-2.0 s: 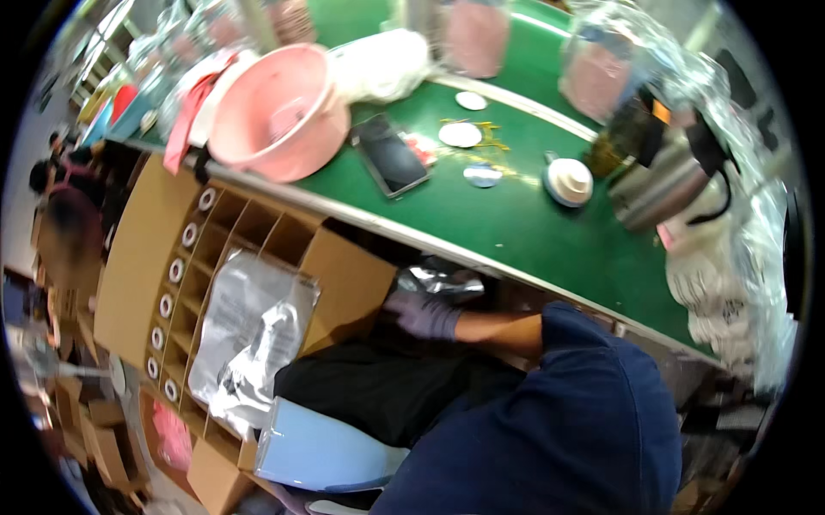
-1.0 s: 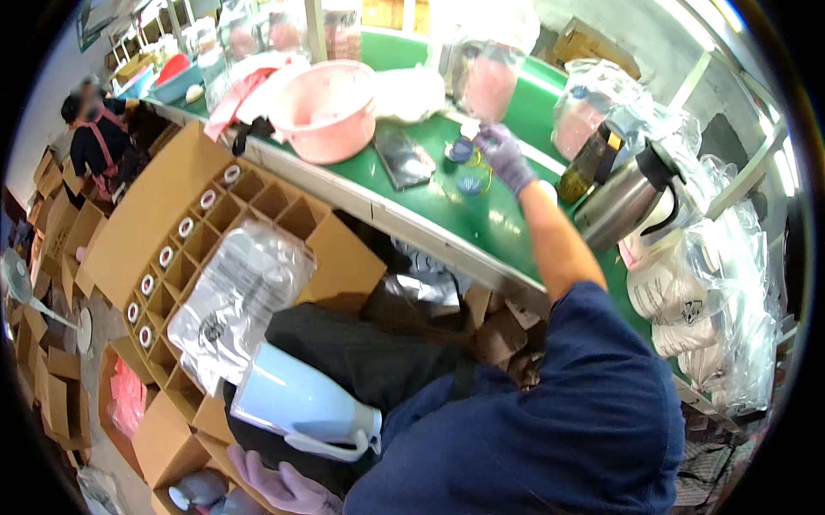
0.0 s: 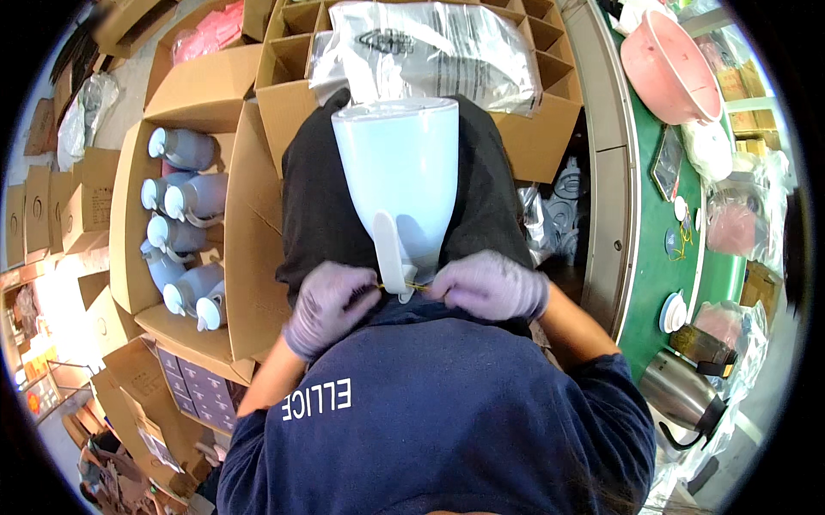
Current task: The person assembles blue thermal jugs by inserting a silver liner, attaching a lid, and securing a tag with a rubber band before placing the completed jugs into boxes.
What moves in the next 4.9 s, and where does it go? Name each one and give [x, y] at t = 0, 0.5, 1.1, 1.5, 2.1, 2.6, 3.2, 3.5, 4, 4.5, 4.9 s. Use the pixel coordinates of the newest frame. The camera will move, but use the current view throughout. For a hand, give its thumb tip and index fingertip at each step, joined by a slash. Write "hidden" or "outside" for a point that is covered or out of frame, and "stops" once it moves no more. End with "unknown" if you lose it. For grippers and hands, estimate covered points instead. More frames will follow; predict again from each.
round tag with yellow band: [412, 287] [435, 299] [459, 311] [436, 269] stops
clear plastic bag: [425, 54] [425, 54] [425, 54] [425, 54] [444, 41] [437, 49] [372, 14] [381, 0] [427, 20] [434, 36] [412, 88]
left hand: [373, 290]/[374, 279] [361, 337]/[364, 318] [383, 301]/[381, 262] [324, 216]/[320, 182] [187, 188]/[174, 181] [99, 270]/[91, 266] [325, 42]/[317, 39] [359, 7]/[358, 8] [366, 31]/[354, 34] [316, 58]/[312, 48] [330, 173]/[315, 164]
right hand: [450, 299]/[439, 294] [365, 333]/[326, 306] [462, 301]/[459, 291] [493, 164]/[489, 158] [426, 49]/[422, 40] [364, 61]/[366, 59] outside [392, 17]/[390, 7] [380, 38]/[381, 25] [467, 74]/[458, 80] [475, 151]/[476, 127]

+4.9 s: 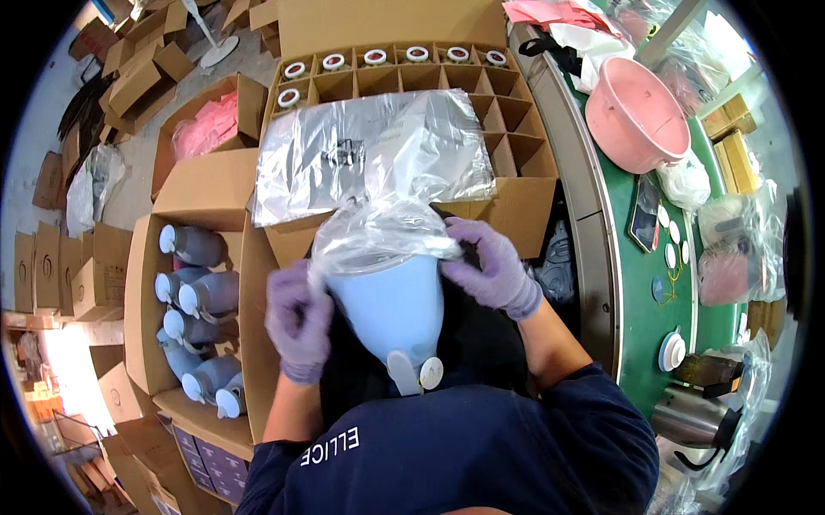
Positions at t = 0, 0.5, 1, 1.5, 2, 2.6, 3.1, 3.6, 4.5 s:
light blue thermal jug: [391, 306] [420, 308] [393, 329] [385, 336] [360, 280] [720, 252] [729, 245] stops
light blue thermal jug: [211, 295] [211, 295] [211, 295] [211, 295] [211, 295] [211, 295] [211, 295] [207, 316] [393, 245]
clear plastic bag: [393, 212] [379, 229] [373, 359] [364, 361] [362, 235] [736, 251] [732, 235] stops
left hand: [330, 302]/[316, 296] [378, 320]/[370, 305] [271, 444]/[264, 424] [205, 484]/[194, 477] [315, 330]/[298, 282] [292, 224]/[294, 214] [232, 282]/[228, 277] [204, 317]/[193, 330] [282, 113]/[264, 95]
right hand: [454, 267]/[453, 244] [436, 293]/[443, 272] [419, 377]/[410, 375] [396, 343]/[367, 353] [528, 292]/[517, 244] [750, 247]/[754, 260] [753, 245]/[764, 249] [559, 119]/[558, 97] [436, 209]/[422, 185]

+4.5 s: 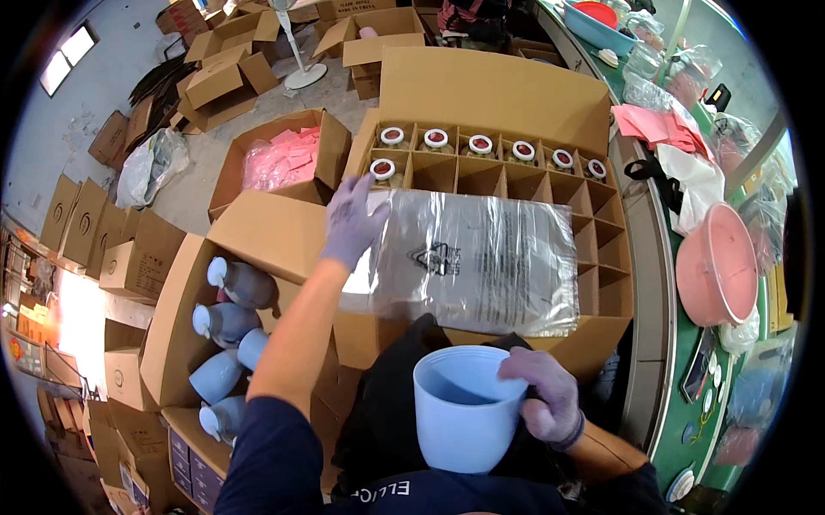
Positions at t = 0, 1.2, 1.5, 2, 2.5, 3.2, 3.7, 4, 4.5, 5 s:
light blue thermal jug: [467, 409] [468, 443] [512, 465] [500, 473] [504, 461] [454, 441] [441, 432] [452, 445] stops
silver jug liner: [382, 171] [471, 281] [545, 394] [563, 408] [584, 423] [520, 412] [440, 390] [466, 418] stops
grey round base lid: hidden hidden hidden hidden hidden hidden hidden [590, 396] [504, 413] [497, 358]
left hand: [382, 206]/[366, 178] [426, 498]/[390, 407] outside/[383, 442] [440, 498]/[433, 435] [435, 478]/[440, 428] [431, 438]/[419, 392] [360, 411]/[356, 360] [368, 488]/[358, 429] [493, 471]/[473, 376] [420, 484]/[369, 348]
right hand: [519, 395]/[514, 368] [570, 309]/[557, 259] [562, 441]/[574, 399] [562, 471]/[552, 456] [554, 483]/[550, 458] [574, 395]/[576, 391] [586, 405]/[589, 410] [571, 411]/[587, 407] [531, 431]/[558, 397] [556, 382]/[552, 301]

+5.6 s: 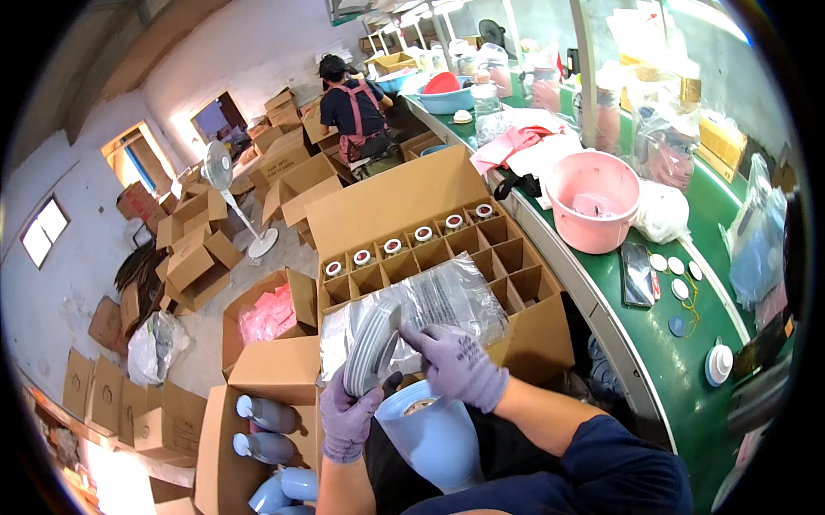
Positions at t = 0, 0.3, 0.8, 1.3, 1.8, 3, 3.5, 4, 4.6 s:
light blue thermal jug: [433, 438] [433, 438] [446, 433] [450, 427] [440, 427] [418, 433] [421, 428] [407, 432] [442, 423]
grey round base lid: [371, 349] [402, 390] [428, 390] [435, 392] [424, 391] [424, 392] [425, 389] [390, 402] [436, 391]
left hand: [377, 395]/[358, 359] [386, 417]/[392, 385] [401, 402]/[410, 386] [416, 412]/[411, 400] [404, 408]/[407, 393] [402, 386]/[404, 371] [403, 385]/[403, 365] [400, 390]/[397, 370] [413, 401]/[398, 363]
right hand: [435, 355]/[414, 337] [431, 373]/[417, 365] [449, 396]/[434, 390] [458, 377]/[452, 390] [453, 382]/[446, 385] [421, 403]/[415, 368] [422, 395]/[413, 365] [418, 432]/[401, 390] [432, 358]/[418, 363]

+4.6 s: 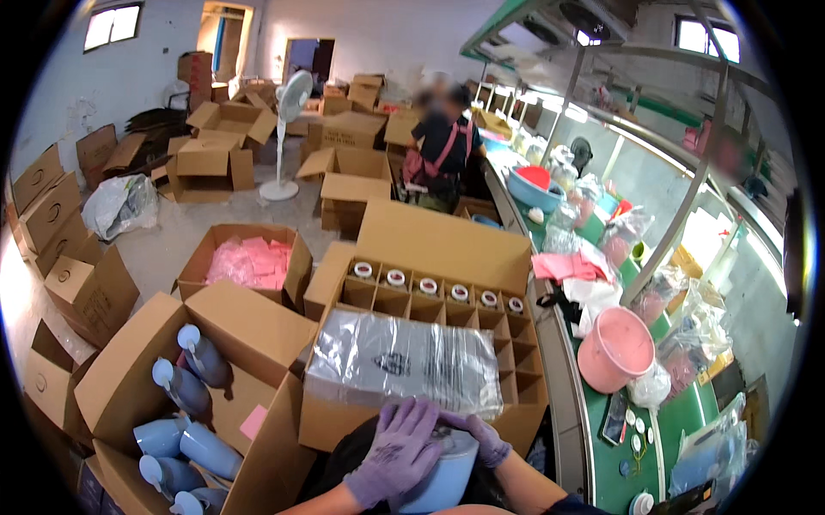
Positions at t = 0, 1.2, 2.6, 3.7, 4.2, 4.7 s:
round tag with yellow band: [624, 467] [624, 467] [624, 467] [592, 482] [575, 462] [466, 486]
grey round base lid: [446, 444] [432, 452] [414, 421] [435, 441] stops
left hand: [429, 446]/[426, 406] [418, 440]/[435, 404] [395, 495]/[379, 468] [367, 495]/[368, 467] [421, 504]/[430, 475] [423, 466]/[429, 473]
right hand: [466, 416]/[435, 411] [450, 449]/[435, 436] [520, 418]/[525, 407] [583, 486]/[608, 468] [574, 462]/[582, 446] [467, 493]/[454, 459]

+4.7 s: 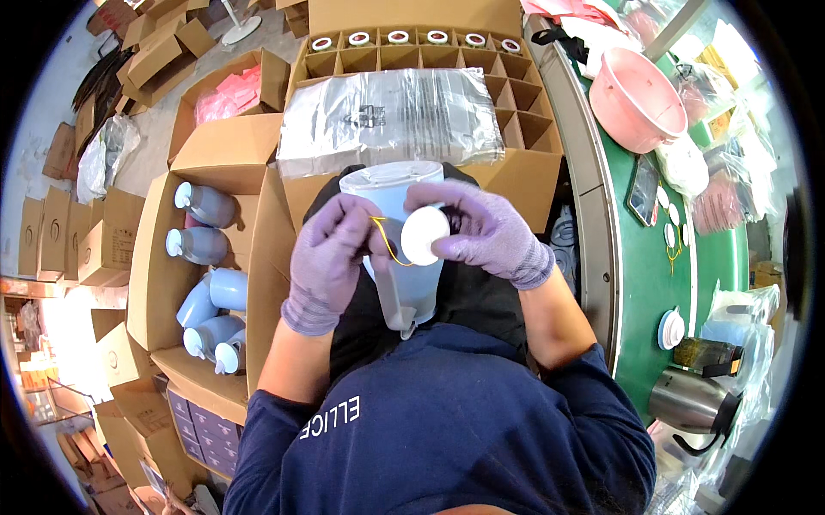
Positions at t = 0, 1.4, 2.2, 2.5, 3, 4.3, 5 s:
light blue thermal jug: [400, 245] [400, 245] [400, 245] [400, 245] [400, 245] [414, 254] [411, 258]
round tag with yellow band: [424, 237] [360, 353] [362, 355] [361, 356] [364, 356] [324, 364] [369, 344]
grey round base lid: [391, 175] [391, 175] [391, 175] [391, 175] [391, 175] [417, 187] [414, 194]
left hand: [359, 207]/[378, 220] [325, 354]/[311, 347] [337, 358]/[318, 347] [339, 359]/[320, 348] [342, 359]/[322, 347] [332, 371]/[325, 363] [295, 325]/[288, 319]
right hand: [436, 252]/[415, 198] [376, 367]/[359, 361] [377, 372]/[363, 366] [378, 374]/[363, 367] [378, 374]/[361, 368] [441, 323]/[439, 315] [434, 169]/[424, 181]

